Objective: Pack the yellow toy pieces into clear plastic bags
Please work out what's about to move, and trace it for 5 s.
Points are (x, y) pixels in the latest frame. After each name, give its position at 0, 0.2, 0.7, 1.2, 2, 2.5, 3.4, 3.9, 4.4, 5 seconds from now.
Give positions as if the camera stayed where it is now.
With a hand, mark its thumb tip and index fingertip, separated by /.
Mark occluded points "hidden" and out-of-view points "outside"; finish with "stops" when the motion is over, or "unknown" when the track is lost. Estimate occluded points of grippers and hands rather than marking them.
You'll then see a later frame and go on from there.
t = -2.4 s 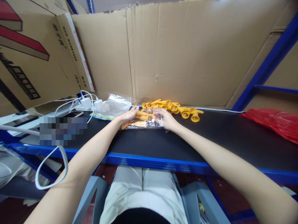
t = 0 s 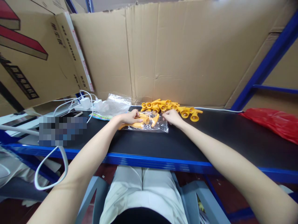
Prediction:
left hand: (142, 121)/(139, 117) (142, 121)/(139, 117) (142, 116)/(137, 112) (138, 108)/(138, 110) (144, 117)/(141, 115) (142, 115)/(139, 118) stops
right hand: (163, 115)/(163, 120) (164, 115)/(164, 120) (155, 122)/(157, 123) (155, 121)/(154, 122) (152, 124)/(153, 115) (148, 125)/(144, 122) (147, 126)/(145, 122) (150, 120)/(150, 117) (152, 123)/(148, 119) (193, 112)/(192, 112)

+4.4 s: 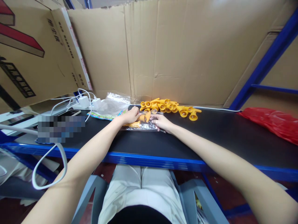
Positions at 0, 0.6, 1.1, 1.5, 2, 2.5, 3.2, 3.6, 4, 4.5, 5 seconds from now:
yellow toy piece: (193, 114) (194, 115) (197, 115) (171, 120) (165, 118) (157, 120) (148, 122) (145, 122) (141, 123) (141, 124) (142, 126)
left hand: (141, 114)/(138, 115) (141, 113)/(138, 116) (140, 113)/(138, 116) (140, 114)/(138, 116) (141, 113)/(138, 116) (142, 114)/(140, 116) (136, 103)/(136, 107) unknown
right hand: (151, 122)/(147, 118) (192, 111)/(191, 111) (194, 114)/(193, 114) (173, 121)/(171, 121) (165, 120)/(164, 120) (158, 122)/(156, 122) (153, 122)/(150, 119) (156, 119)/(155, 119) (155, 121)/(154, 122) (153, 122)/(152, 122) (152, 123)/(152, 123)

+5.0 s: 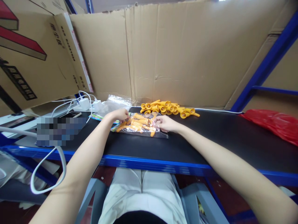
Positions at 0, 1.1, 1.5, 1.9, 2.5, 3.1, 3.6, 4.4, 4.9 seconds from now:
left hand: (128, 119)/(128, 121) (132, 120)/(134, 118) (134, 121)/(134, 117) (136, 122)/(130, 123) (132, 121)/(132, 122) (133, 120)/(131, 121) stops
right hand: (153, 125)/(153, 126) (150, 123)/(154, 127) (149, 123)/(150, 123) (150, 122)/(151, 123) (150, 130)/(147, 128) (146, 129)/(143, 129) (146, 130)/(143, 129) (147, 128)/(145, 127) unknown

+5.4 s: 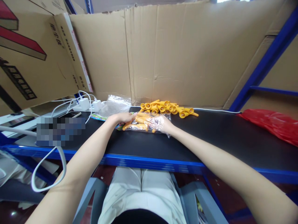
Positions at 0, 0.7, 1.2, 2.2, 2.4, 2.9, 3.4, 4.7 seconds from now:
yellow toy piece: (184, 114) (184, 114) (184, 114) (184, 114) (184, 113) (181, 115) (185, 111) (150, 121)
right hand: (150, 126)/(153, 126) (155, 116)/(155, 117) (155, 119)/(155, 120) (181, 108)/(176, 109) (188, 115)/(184, 111) (187, 117)/(185, 115) (186, 115)/(184, 113) (154, 122)/(151, 117)

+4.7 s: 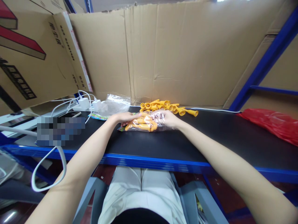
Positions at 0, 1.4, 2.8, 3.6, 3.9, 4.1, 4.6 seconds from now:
clear plastic bag with colorful header: (146, 122) (150, 123) (153, 130) stops
left hand: (141, 115)/(132, 124) (144, 114)/(144, 114) (147, 108)/(148, 112) (140, 115)/(140, 113) (138, 115)/(139, 114) (136, 117)/(138, 117) (137, 114)/(139, 117)
right hand: (154, 122)/(150, 117) (167, 117)/(171, 120) (167, 105)/(167, 108) (163, 116)/(161, 115) (165, 118)/(164, 116) (166, 118)/(164, 119) (159, 117)/(166, 121)

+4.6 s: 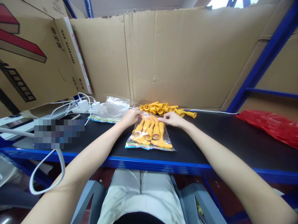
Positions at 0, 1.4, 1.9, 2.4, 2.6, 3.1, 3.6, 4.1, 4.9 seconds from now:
clear plastic bag with colorful header: (150, 132) hidden (230, 118) stops
clear plastic bag with colorful header: hidden (111, 110) (111, 110) (110, 110) (110, 110) (113, 109) (143, 94) (138, 110) (130, 114)
yellow toy piece: (189, 114) (189, 114) (189, 114) (189, 114) (189, 114) (189, 114) (188, 113) (190, 112) (166, 98)
left hand: (136, 116)/(139, 119) (138, 115)/(142, 107) (138, 115)/(142, 108) (128, 118)/(123, 115) (127, 117)/(124, 114) (120, 109)/(121, 105) (133, 106)/(140, 100) (134, 118)/(135, 115) (123, 122)/(127, 118)

